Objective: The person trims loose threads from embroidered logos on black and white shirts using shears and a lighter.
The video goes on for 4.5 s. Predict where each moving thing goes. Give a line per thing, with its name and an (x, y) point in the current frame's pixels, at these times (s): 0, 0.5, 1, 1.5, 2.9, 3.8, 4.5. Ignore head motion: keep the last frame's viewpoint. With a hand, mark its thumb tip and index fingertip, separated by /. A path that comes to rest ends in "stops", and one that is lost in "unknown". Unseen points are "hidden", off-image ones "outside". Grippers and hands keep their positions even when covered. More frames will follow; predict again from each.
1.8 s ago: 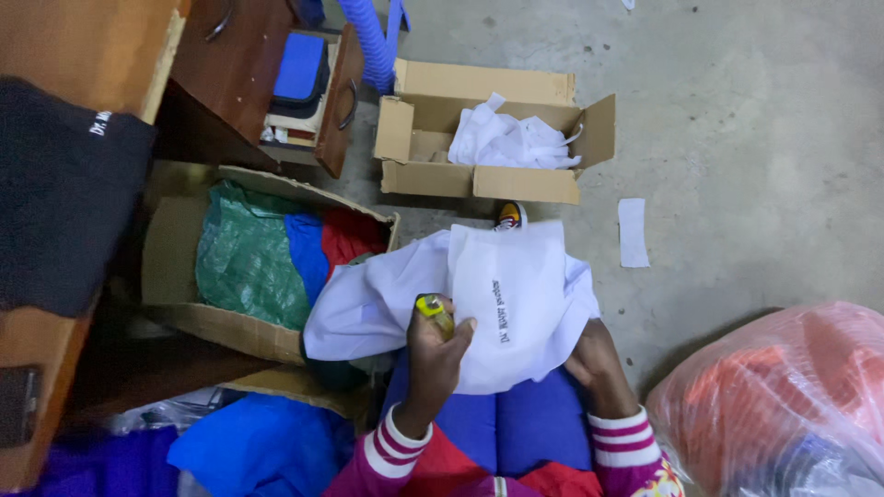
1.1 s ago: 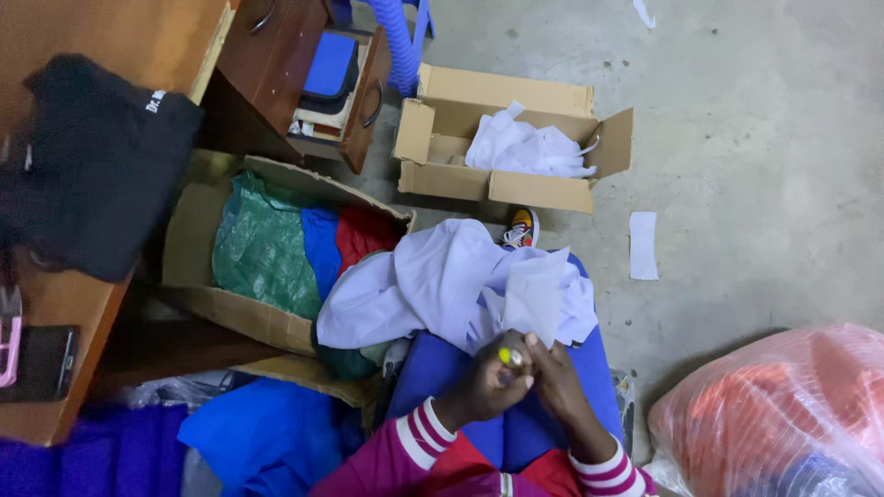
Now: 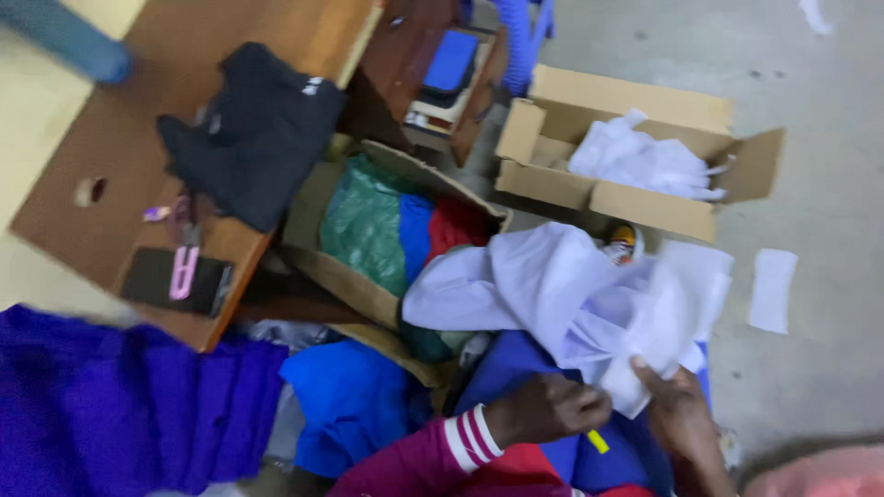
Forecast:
white embroidered shirt: (566, 304) (570, 299) (567, 298) (566, 298) (567, 286) (567, 290) (551, 294)
yellow lighter: (595, 439) (210, 256) (244, 263) stops
black-handled shears: (188, 204) (188, 204) (188, 204) (206, 191) (532, 414) (579, 401) (594, 378)
left hand: (594, 409)/(602, 412) (221, 282)/(198, 258) (191, 211)/(190, 200) (194, 191)/(184, 188) (501, 471)/(495, 457) (556, 466)/(541, 460) (573, 436)/(564, 419)
right hand: (637, 372)/(631, 370) (631, 369)/(625, 368) (624, 363)/(627, 381) (622, 365)/(627, 383) (656, 344)/(642, 328) (638, 362)/(627, 349) (619, 394)/(609, 389)

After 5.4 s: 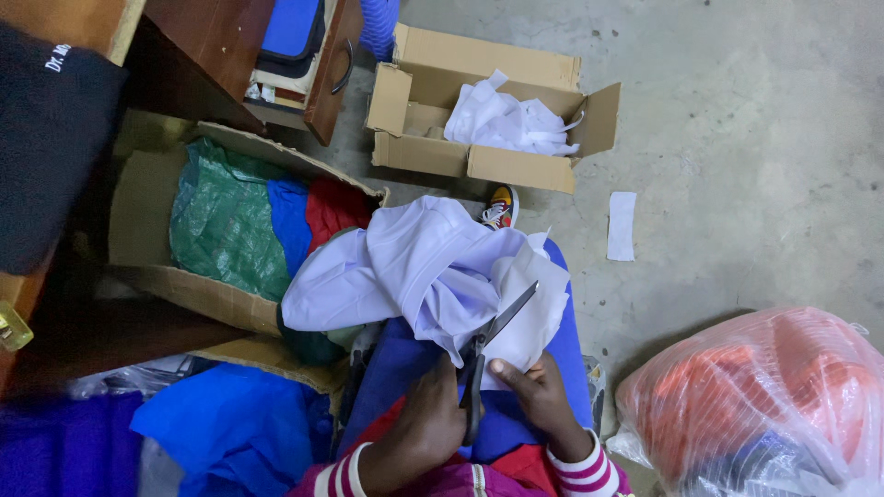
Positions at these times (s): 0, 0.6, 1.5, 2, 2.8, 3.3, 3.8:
white embroidered shirt: (428, 276) (427, 276) (443, 283) (453, 276) (449, 278) (444, 278) (441, 282)
black-handled shears: (482, 342) (480, 340) (438, 353) (445, 383) (457, 385) (450, 362) (451, 375)
left hand: (477, 413)/(461, 379) (473, 413)/(465, 369) (376, 361)/(375, 342) (406, 432)/(406, 405) (422, 436)/(409, 423) (401, 375)/(389, 367) (397, 378)/(393, 372)
right hand: (495, 373)/(486, 357) (491, 375)/(482, 365) (563, 352)/(529, 352) (562, 360)/(564, 330) (538, 386)/(540, 336) (580, 354)/(554, 341) (542, 368)/(519, 364)

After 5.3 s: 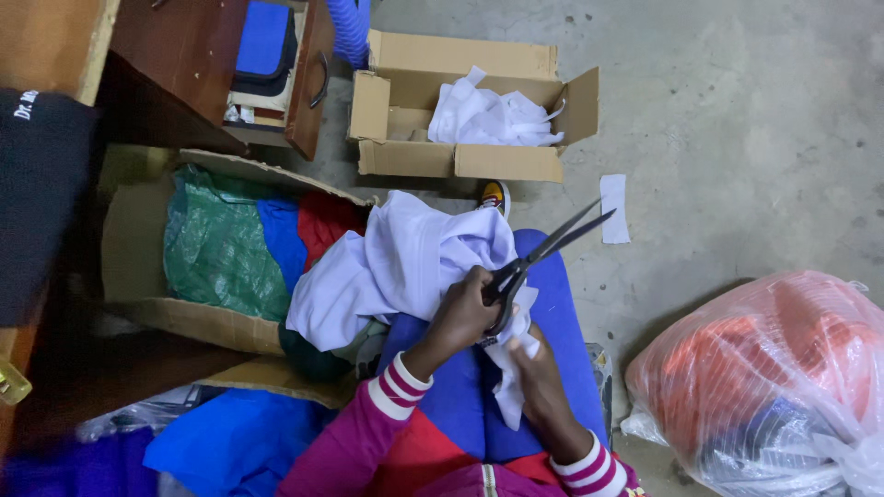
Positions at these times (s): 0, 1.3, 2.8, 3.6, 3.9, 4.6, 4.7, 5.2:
white embroidered shirt: (412, 269) (406, 276) (412, 281) (398, 285) (403, 284) (391, 281) stops
black-handled shears: (525, 264) (423, 268) (436, 376) (436, 376) (436, 369) (402, 361) (409, 361) (416, 381)
left hand: (513, 312)/(494, 294) (445, 324)/(429, 312) (418, 445)/(404, 431) (417, 439)/(403, 427) (415, 438)/(404, 429) (352, 399)/(359, 396) (364, 412)/(361, 390) (395, 442)/(388, 428)
right hand: (512, 348)/(505, 330) (500, 316)/(487, 306) (501, 344)/(501, 300) (483, 374)/(487, 319) (477, 387)/(472, 354) (490, 363)/(472, 349) (475, 363)/(468, 360) (453, 383)/(448, 373)

